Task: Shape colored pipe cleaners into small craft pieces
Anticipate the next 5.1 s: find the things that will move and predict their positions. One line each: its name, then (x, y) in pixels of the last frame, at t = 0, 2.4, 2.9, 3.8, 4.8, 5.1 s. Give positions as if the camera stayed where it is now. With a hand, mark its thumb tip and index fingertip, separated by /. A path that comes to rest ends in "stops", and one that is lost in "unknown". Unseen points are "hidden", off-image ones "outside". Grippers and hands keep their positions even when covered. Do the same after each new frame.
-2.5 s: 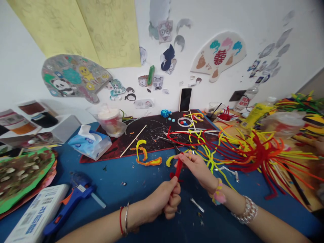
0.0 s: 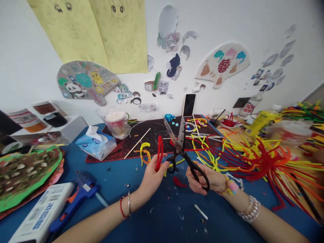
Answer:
red pipe cleaner: (160, 153) (176, 169) (173, 163) (187, 165) (180, 181) (179, 180)
short red pipe cleaner piece: hidden hidden hidden (179, 164) (166, 177) (166, 177)
left hand: (168, 162)/(167, 158) (166, 175)/(166, 179) (169, 176)/(168, 181) (172, 178)/(169, 182) (175, 167)/(175, 164) (177, 171)/(177, 172)

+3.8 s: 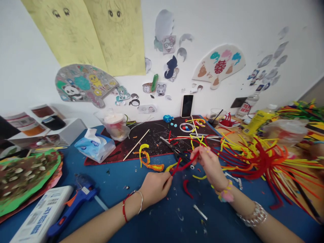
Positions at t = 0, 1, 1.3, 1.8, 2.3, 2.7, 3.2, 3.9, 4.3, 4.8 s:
red pipe cleaner: (185, 166) (178, 182) (178, 181) (176, 181) (177, 186) (177, 185) (177, 180) (171, 174) (170, 169) (169, 168)
short red pipe cleaner piece: (178, 165) (165, 178) stops
left hand: (171, 179)/(168, 183) (173, 168)/(173, 165) (175, 172)/(176, 173) (174, 173)/(176, 174) (175, 173)/(175, 174) (175, 172)/(173, 175) (175, 172)/(174, 174) (167, 165)/(167, 167) (163, 161)/(163, 164) (162, 161)/(162, 164)
right hand: (200, 149)/(193, 153) (181, 168)/(183, 166) (177, 174)/(180, 174) (176, 176)/(179, 178) (176, 175)/(178, 180) (175, 177)/(176, 180) (178, 174)/(180, 179) (178, 181)/(176, 180) (180, 178)/(176, 175) (186, 180)/(176, 174)

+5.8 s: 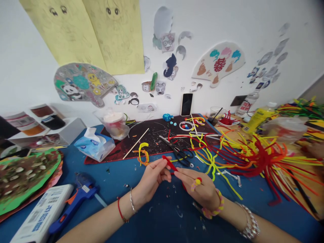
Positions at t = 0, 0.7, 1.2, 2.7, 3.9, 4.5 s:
red pipe cleaner: (170, 165) (171, 171) (172, 171) (170, 169) (168, 170) (174, 170)
left hand: (167, 160)/(172, 159) (171, 164)/(174, 169) (175, 167)/(176, 171) (169, 165)/(168, 165) (168, 160)/(167, 164) (171, 164)/(170, 167)
right hand: (185, 178)/(174, 175) (181, 187)/(174, 182) (180, 181)/(175, 180) (180, 184)/(175, 183) (181, 187)/(176, 185) (177, 174)/(175, 171)

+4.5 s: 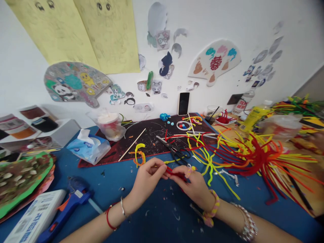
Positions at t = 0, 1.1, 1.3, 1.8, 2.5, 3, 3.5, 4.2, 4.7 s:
red pipe cleaner: (170, 172) (169, 175) (167, 176) (165, 174) (165, 188) (173, 166) (174, 171) (173, 181) (171, 181)
left hand: (167, 166)/(166, 169) (163, 178)/(164, 179) (162, 175)/(160, 178) (158, 170)/(156, 174) (157, 184)/(152, 192) (168, 176)/(167, 184) (170, 180)/(167, 188) (173, 176)/(180, 184) (174, 178)/(174, 186)
right hand: (173, 176)/(171, 173) (175, 176)/(175, 181) (175, 177)/(172, 178) (174, 179)/(178, 187) (175, 191)/(187, 197) (181, 158)/(179, 167) (178, 162)/(176, 169) (177, 168)/(171, 172) (178, 169)/(175, 173)

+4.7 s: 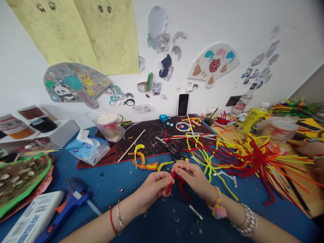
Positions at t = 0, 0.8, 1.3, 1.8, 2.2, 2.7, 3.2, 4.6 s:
red pipe cleaner: (171, 182) (168, 175) (168, 174) (168, 173) (168, 177) (168, 176) (168, 174) (173, 180)
left hand: (173, 179)/(173, 187) (168, 168)/(169, 175) (167, 166)/(167, 176) (167, 167)/(168, 177) (170, 169)/(170, 176) (169, 171)/(172, 174) (166, 168)/(165, 171) (173, 179)/(171, 194)
right hand: (177, 170)/(174, 174) (174, 177)/(171, 177) (170, 177)/(170, 177) (168, 178)/(170, 179) (169, 179)/(169, 179) (167, 182)/(160, 180) (168, 179)/(166, 187) (176, 180)/(177, 181)

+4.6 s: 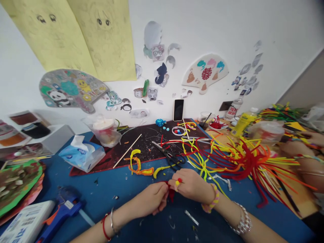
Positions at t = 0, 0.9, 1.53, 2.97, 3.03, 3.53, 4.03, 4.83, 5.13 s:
red pipe cleaner: (168, 185) (155, 163) (134, 155) (143, 157) (145, 159) (158, 174) (157, 171) (164, 177) (165, 183)
black-handled scissors: (168, 155) (176, 156) (168, 178) (173, 186) (173, 187) (170, 187) (169, 181) (178, 151) (178, 151)
left hand: (168, 183)/(167, 199) (154, 167)/(154, 177) (131, 157)/(136, 170) (141, 164)/(139, 175) (143, 165)/(140, 177) (155, 178)/(151, 189) (154, 174)/(151, 184) (164, 177)/(158, 190) (165, 181)/(159, 195)
right hand: (171, 185)/(172, 186) (182, 164)/(182, 165) (205, 215)/(173, 205) (202, 203)/(180, 214) (203, 203)/(180, 212) (201, 204)/(175, 219) (196, 204)/(181, 211) (177, 168)/(173, 154) (165, 189)/(165, 187)

